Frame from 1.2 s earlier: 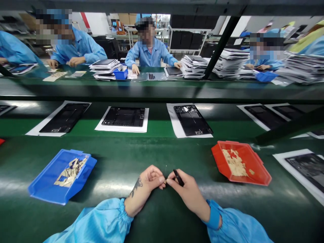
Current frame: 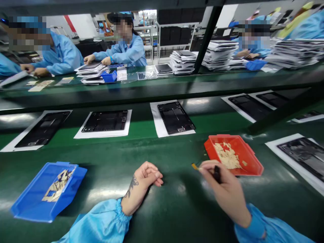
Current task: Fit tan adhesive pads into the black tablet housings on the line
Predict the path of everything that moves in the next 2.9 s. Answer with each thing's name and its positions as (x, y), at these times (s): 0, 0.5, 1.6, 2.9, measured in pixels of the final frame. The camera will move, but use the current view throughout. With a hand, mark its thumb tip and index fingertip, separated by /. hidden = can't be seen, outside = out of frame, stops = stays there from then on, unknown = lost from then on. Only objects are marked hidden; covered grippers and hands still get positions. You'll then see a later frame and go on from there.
black stick tool: (217, 173) (291, 170) (247, 179) (239, 178)
small amber and black adhesive piece: (195, 167) (255, 155) (227, 166) (138, 182)
tan backing paper scrap: hidden hidden (231, 160) (226, 165)
left hand: (161, 172)/(158, 171) (228, 150)/(238, 149) (230, 167)/(229, 169) (137, 179)/(138, 172)
right hand: (201, 169)/(202, 171) (261, 160)/(263, 159) (231, 170)/(227, 170) (225, 170)/(225, 170)

